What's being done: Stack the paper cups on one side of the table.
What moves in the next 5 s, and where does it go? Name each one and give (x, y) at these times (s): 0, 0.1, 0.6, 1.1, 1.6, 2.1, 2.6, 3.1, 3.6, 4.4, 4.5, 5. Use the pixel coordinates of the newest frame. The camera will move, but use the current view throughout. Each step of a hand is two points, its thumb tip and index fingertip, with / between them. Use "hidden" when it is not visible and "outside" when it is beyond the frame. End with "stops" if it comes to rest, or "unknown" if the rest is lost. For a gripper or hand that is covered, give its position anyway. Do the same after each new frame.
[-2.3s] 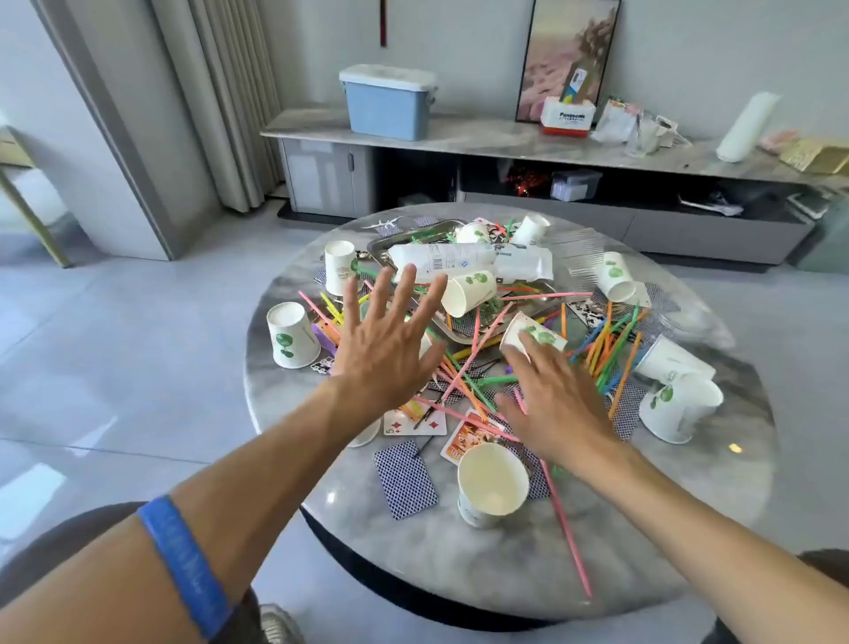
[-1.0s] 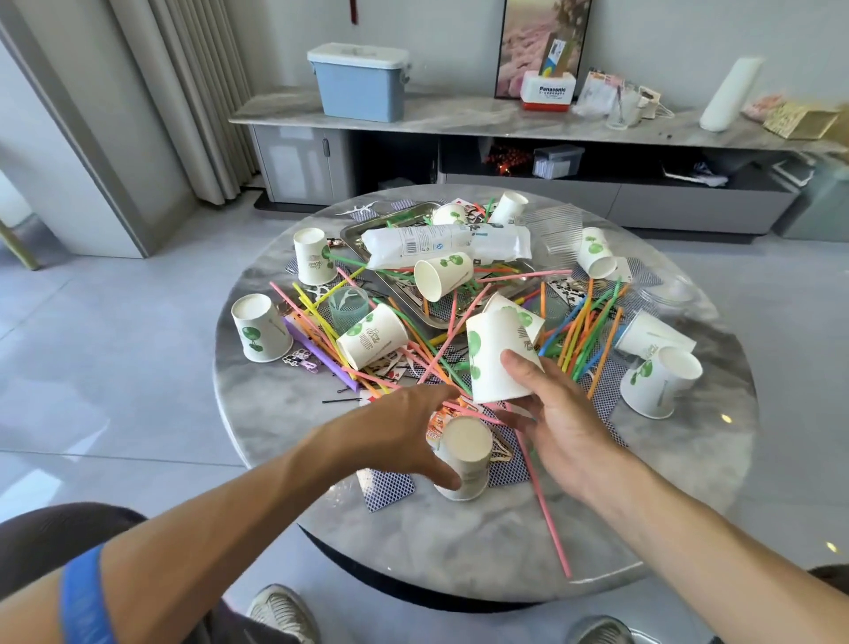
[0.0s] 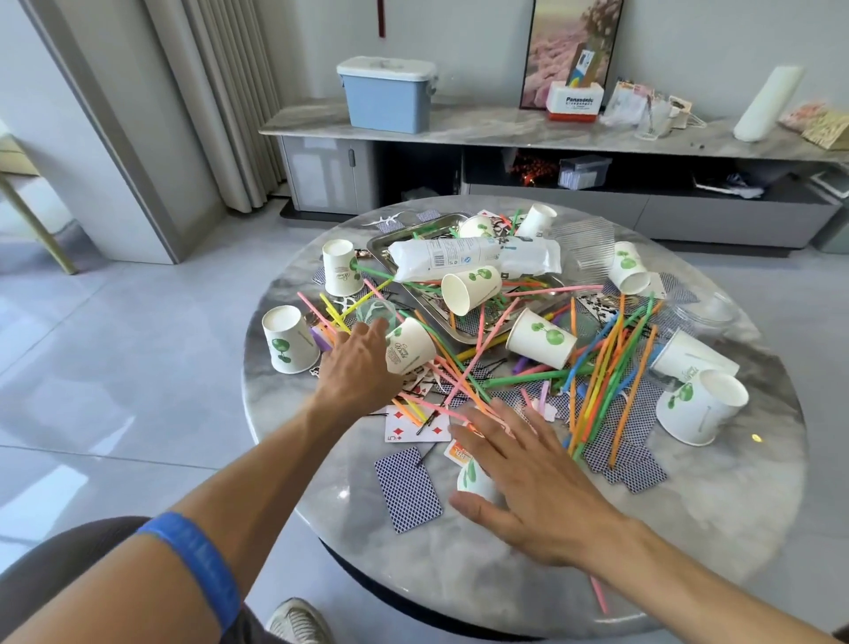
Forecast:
white paper cup with green leaf print: (409, 347) (409, 347) (423, 312) (504, 436) (493, 478) hidden hidden hidden hidden hidden hidden hidden
white paper cup with green leaf print: (540, 339) (540, 339) (540, 335) (568, 313) (534, 405) (479, 454) (484, 457) hidden hidden hidden hidden hidden
white paper cup with green leaf print: (289, 339) (289, 339) (289, 339) (289, 339) (289, 339) (293, 339) (432, 318) (500, 436) (498, 438) (498, 438) (498, 438) hidden
white paper cup with green leaf print: (699, 406) (699, 406) (699, 406) (699, 406) (699, 406) (699, 406) (699, 406) (699, 406) (684, 412) (627, 367) (560, 392) (510, 431)
left hand: (395, 376)/(384, 322) (391, 375)/(382, 324) (406, 343)/(396, 299) (511, 445)/(516, 384) (406, 398)/(402, 335) (306, 336)/(292, 297) (450, 321)/(438, 284) (512, 452)/(521, 396) (514, 394)/(510, 350) (472, 360)/(486, 343) (459, 352)/(476, 336) (450, 337)/(459, 323)
right hand: (455, 484)/(447, 413) (468, 434)/(465, 376) (555, 363)/(559, 324) (584, 308)/(599, 279) (531, 403)/(541, 361) (472, 464)/(467, 411) (506, 468)/(506, 377) (603, 413)/(613, 403) (673, 417)/(687, 388) (619, 354)/(631, 331) (555, 380)/(564, 347) (529, 377)/(548, 332)

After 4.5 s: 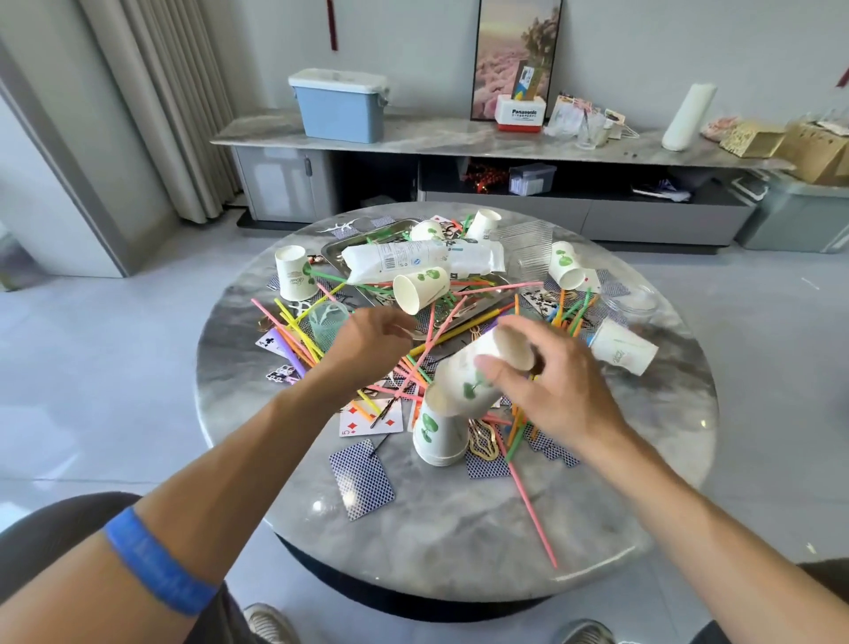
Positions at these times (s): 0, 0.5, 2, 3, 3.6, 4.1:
white paper cup with green leaf print: (482, 370) (444, 411) (444, 411) hidden hidden hidden
white paper cup with green leaf print: (622, 347) (622, 347) (464, 350) hidden hidden hidden
white paper cup with green leaf print: (421, 288) (421, 288) (402, 258) (442, 417) stops
left hand: (402, 344)/(417, 329) (395, 331)/(403, 318) (413, 265)/(396, 258) (388, 358)/(385, 282) (293, 259)/(272, 234) (315, 254)/(301, 243)
right hand: (478, 360)/(490, 332) (466, 363)/(485, 323) (448, 348)/(465, 314) (419, 336)/(422, 310) (418, 265)/(416, 256) (440, 230)/(440, 219)

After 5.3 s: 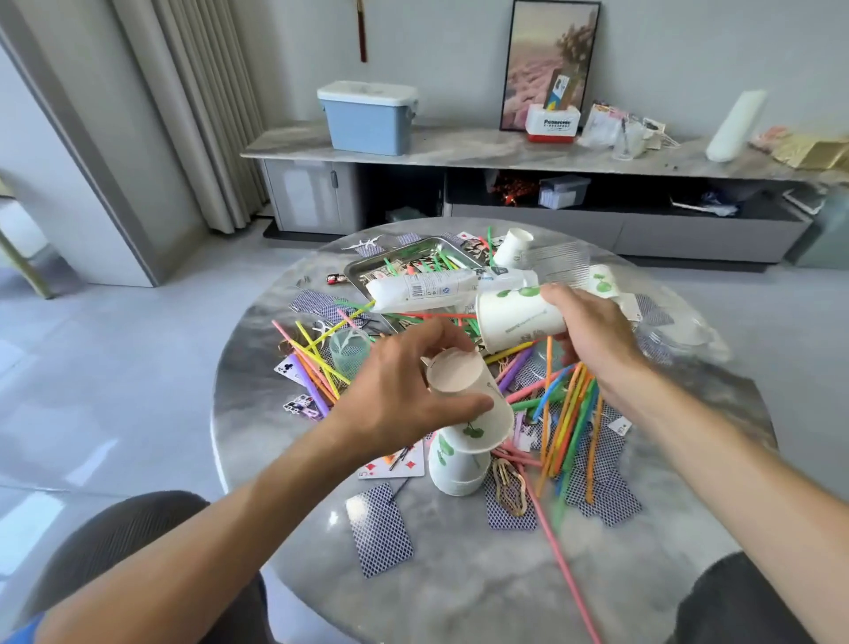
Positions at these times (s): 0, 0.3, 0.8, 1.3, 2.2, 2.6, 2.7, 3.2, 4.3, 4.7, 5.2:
white paper cup with green leaf print: (470, 398) (461, 447) hidden hidden hidden hidden hidden hidden hidden hidden hidden
white paper cup with green leaf print: (519, 316) (528, 336) (462, 429) (457, 436) (457, 436) (457, 436) (457, 436) (457, 436) hidden hidden hidden
white paper cup with green leaf print: (512, 248) (512, 248) (512, 248) (512, 248) (514, 246) (514, 206) (516, 211) (454, 376) hidden hidden hidden
white paper cup with green leaf print: (601, 281) (601, 281) (601, 281) (601, 281) (605, 288) (628, 240) (622, 249) (570, 308) (455, 424) (465, 400) (461, 405)
left hand: (488, 404)/(476, 357) (485, 451)/(476, 391) (417, 393)/(412, 340) (475, 295)/(476, 280) (519, 252)/(509, 237) (530, 206)/(513, 171) (530, 210)/(514, 176) (474, 379)/(462, 325) (426, 441)/(438, 387) (477, 449)/(464, 401) (472, 452)/(462, 403)
right hand: (548, 287)/(545, 314) (558, 300)/(554, 331) (438, 406)/(476, 388) (510, 289)/(528, 309) (587, 290)/(609, 266) (608, 253)/(634, 229) (600, 257)/(625, 232) (557, 277)/(576, 278) (423, 430)/(441, 390) (437, 405)/(457, 367) (432, 406)/(453, 371)

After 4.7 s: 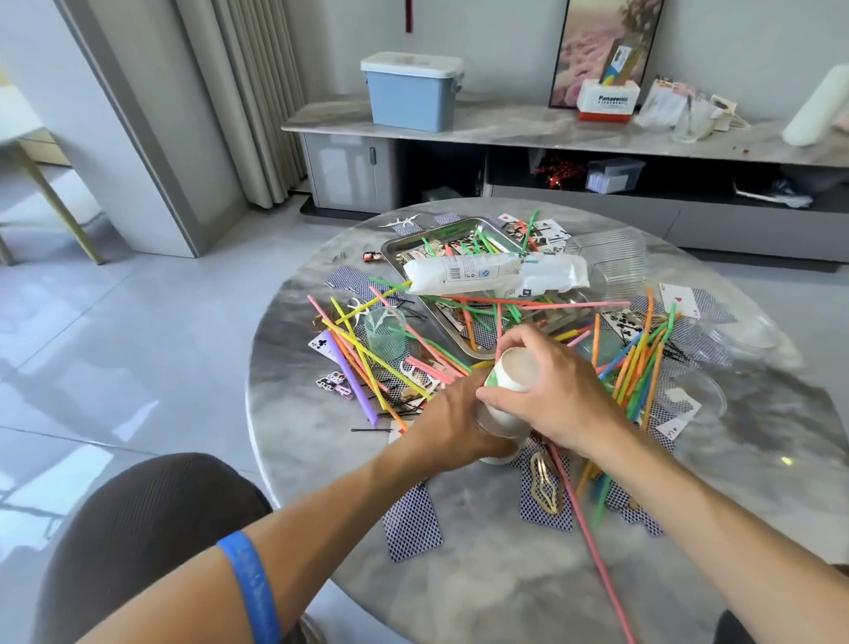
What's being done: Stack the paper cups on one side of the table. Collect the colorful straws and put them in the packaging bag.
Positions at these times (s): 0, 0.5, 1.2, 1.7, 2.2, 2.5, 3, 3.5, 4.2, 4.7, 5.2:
white paper cup with green leaf print: (508, 390) (504, 396) (267, 220) (277, 261) (290, 260) (303, 265) stops
bunch of blue, green and orange straws: (634, 372) (634, 372) (634, 372) (634, 372) (634, 372) (634, 372) (634, 372) (634, 372) (627, 405) (688, 418) (650, 371)
left hand: (516, 442)/(505, 391) (510, 445)/(502, 392) (298, 277)/(273, 239) (301, 295)/(279, 272) (312, 292)/(289, 268) (326, 318)/(303, 279) (366, 323)/(360, 296) (439, 302)/(429, 266) (572, 377)/(577, 377) (615, 370)/(592, 354) (591, 366)/(586, 374)
right hand: (477, 393)/(500, 354) (474, 394)/(496, 359) (352, 313)/(359, 312) (321, 271)/(319, 252) (331, 293)/(351, 275) (345, 299)/(355, 280) (428, 302)/(428, 299) (568, 283)/(577, 264) (620, 401)/(635, 414) (676, 403)/(671, 418) (643, 367)/(655, 375)

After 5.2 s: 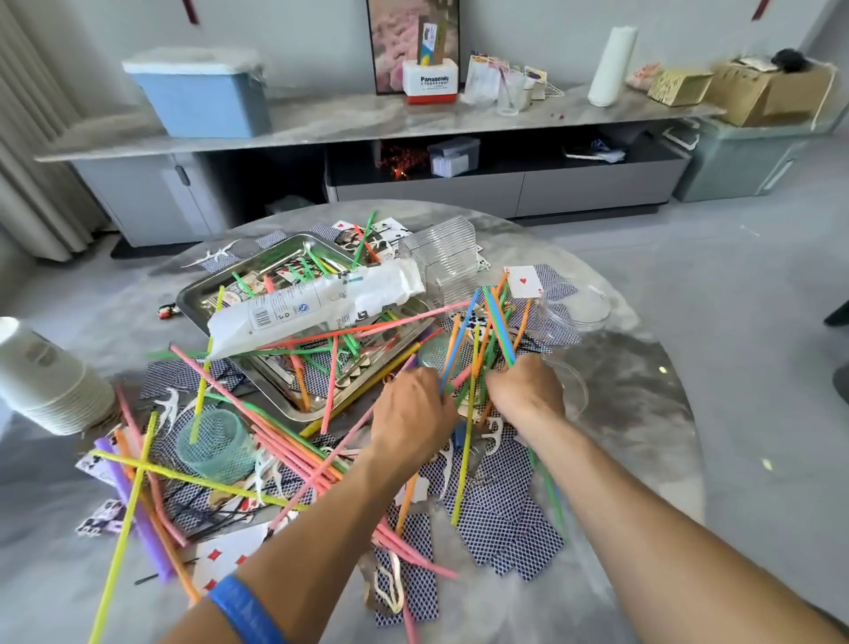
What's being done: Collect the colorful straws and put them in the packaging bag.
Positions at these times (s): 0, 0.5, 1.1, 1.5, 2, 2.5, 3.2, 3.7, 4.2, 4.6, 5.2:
white plastic packaging bag: (318, 307) (318, 307) (318, 307) (318, 307) (318, 307) (318, 307) (318, 307) (318, 307) (314, 297) (324, 254) (339, 301)
bunch of blue, green and orange straws: (497, 378) (476, 379) (452, 369) (358, 366) (487, 308) (514, 349) (523, 364) (551, 288) (557, 301) (608, 262) (632, 229)
left hand: (436, 391)/(429, 404) (421, 353)/(423, 369) (407, 345)/(418, 376) (361, 349)/(368, 383) (550, 382)/(547, 376) (554, 416)/(552, 384) (522, 466)/(515, 464) (437, 392)/(434, 344) (337, 307)/(343, 256) (321, 287)/(314, 233) (325, 338)/(311, 293)
right hand: (494, 371)/(507, 378) (462, 371)/(476, 394) (430, 376)/(431, 402) (334, 445)/(326, 403) (496, 390)/(487, 308) (478, 361)/(490, 349) (468, 342)/(497, 393) (523, 233)/(545, 280) (532, 237)/(548, 275) (608, 189)/(623, 234) (673, 115)/(679, 199)

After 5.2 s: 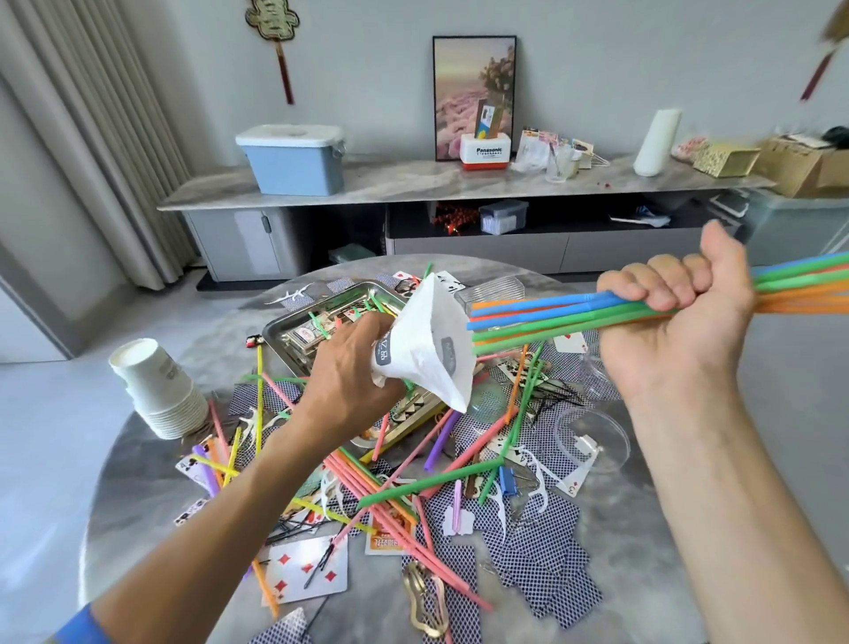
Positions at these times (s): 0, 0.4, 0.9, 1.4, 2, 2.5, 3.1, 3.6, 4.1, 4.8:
white plastic packaging bag: (414, 345) (429, 345) (414, 328) (415, 333) (364, 298) (365, 325) stops
bunch of blue, green and orange straws: (670, 303) (620, 283) (473, 334) (457, 339) (424, 283) hidden hidden hidden hidden hidden
small bunch of orange and green straws: (517, 405) (517, 405) (517, 405) (517, 405) (517, 405) (517, 405) (514, 383) (505, 404) (427, 386) (248, 429)
thin pink straw: (467, 363) (467, 363) (467, 363) (467, 363) (467, 363) (467, 363) (491, 356) (480, 326) (419, 359) (299, 356)
thick green straw: (431, 482) (431, 482) (431, 482) (431, 482) (431, 482) (431, 482) (431, 482) (431, 482) (431, 482) (408, 495)
left hand: (398, 375)/(392, 337) (413, 373)/(410, 334) (397, 361)/(392, 319) (399, 363)/(395, 316) (352, 306)/(364, 269) (403, 368)/(410, 358) (467, 356)/(465, 352) (462, 332)/(461, 338) (460, 361)/(458, 377) (319, 349)/(337, 374)
right hand: (699, 225)/(704, 289) (571, 229)/(567, 291) (481, 315)/(484, 261) (452, 323)/(426, 314) (498, 376)/(481, 370) (526, 382)/(535, 394) (527, 384)/(527, 397) (508, 393)/(501, 400) (443, 376)/(433, 364) (414, 487)/(423, 495)

